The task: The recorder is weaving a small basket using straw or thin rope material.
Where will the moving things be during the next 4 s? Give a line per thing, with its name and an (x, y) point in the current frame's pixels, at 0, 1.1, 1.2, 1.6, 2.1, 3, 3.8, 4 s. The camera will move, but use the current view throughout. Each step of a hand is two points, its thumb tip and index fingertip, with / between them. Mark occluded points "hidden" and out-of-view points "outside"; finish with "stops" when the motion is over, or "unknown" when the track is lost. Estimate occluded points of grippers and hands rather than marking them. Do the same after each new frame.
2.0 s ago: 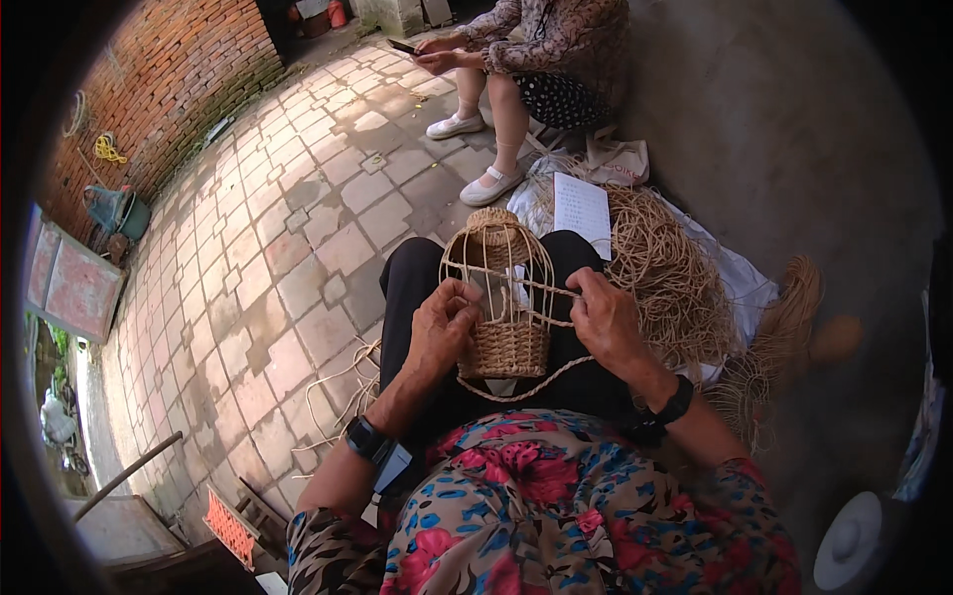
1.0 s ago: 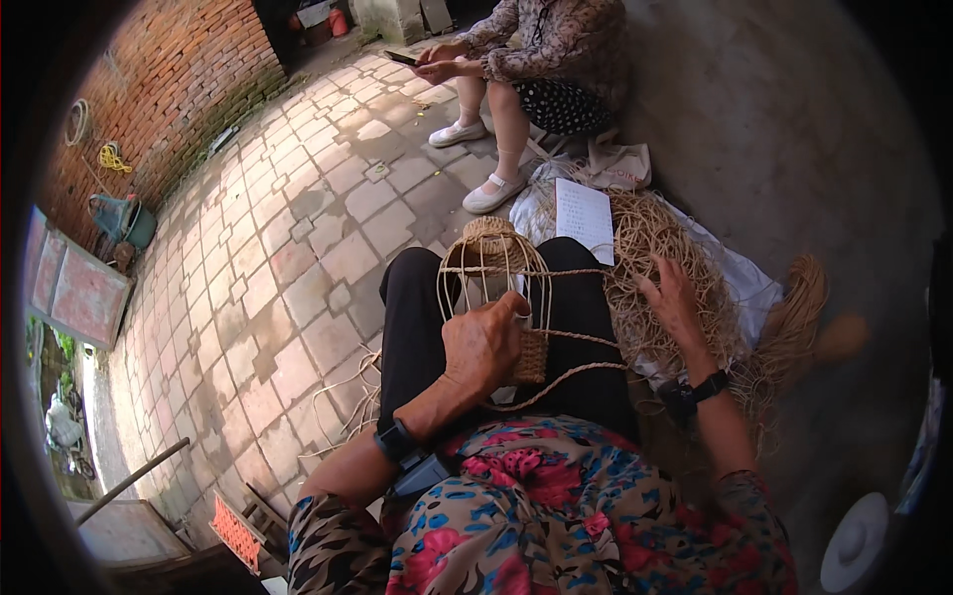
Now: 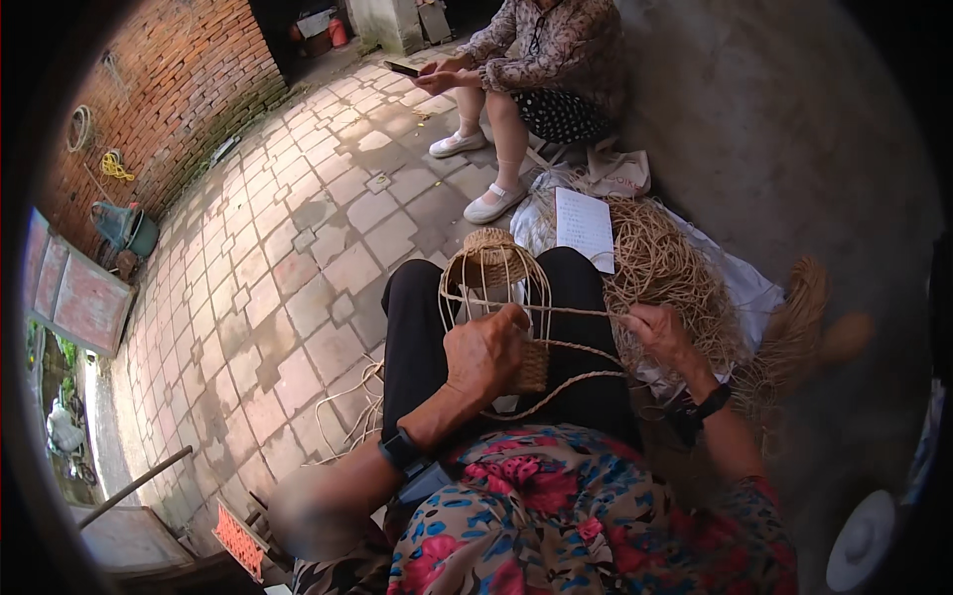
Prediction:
small woven straw basket: (496, 305) (503, 324) (504, 320) (500, 314) (500, 314) (506, 308) stops
twisted straw weaving cord: (588, 312) (560, 304) (557, 291) (562, 312) (549, 259) (585, 305) (583, 301) (555, 260)
left hand: (514, 328)/(519, 325) (495, 330)/(498, 336) (495, 331)/(497, 338) (490, 334)/(493, 341) (495, 336)/(490, 347) (514, 341)/(523, 330) (518, 343)/(515, 349) (507, 337)/(506, 347)
right hand: (633, 323)/(646, 330) (577, 315)/(553, 316) (584, 301)/(556, 299) (555, 326)/(539, 339) (500, 287)/(496, 278) (581, 325)/(580, 335) (583, 319)/(587, 322) (551, 267)/(552, 269)

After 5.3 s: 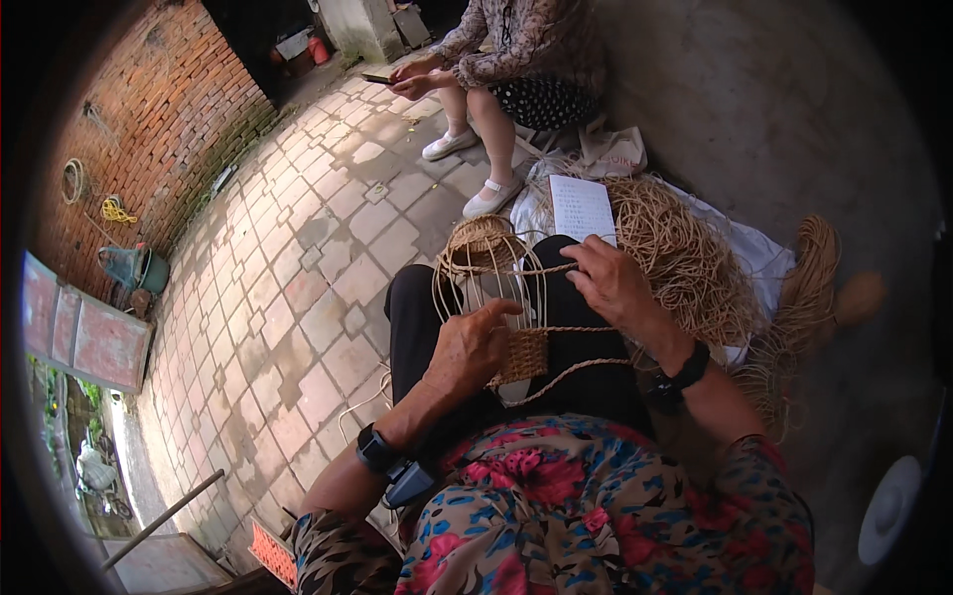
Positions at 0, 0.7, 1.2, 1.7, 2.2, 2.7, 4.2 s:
small woven straw basket: (493, 297) (495, 304) (499, 314) stops
twisted straw weaving cord: (563, 268) (546, 330) (588, 302) (520, 293) (583, 265) (588, 303) (551, 301)
left hand: (504, 329)/(511, 312) (491, 316)/(486, 305) (474, 320)/(471, 318) (474, 325)/(473, 322) (472, 326)/(472, 320) (471, 327)/(472, 322) (470, 346)/(481, 341)
right hand: (578, 277)/(572, 259) (522, 263)/(522, 252) (569, 253)/(569, 251) (509, 281)/(522, 281) (645, 271)/(657, 263) (650, 310)/(661, 315) (578, 290)/(548, 293)

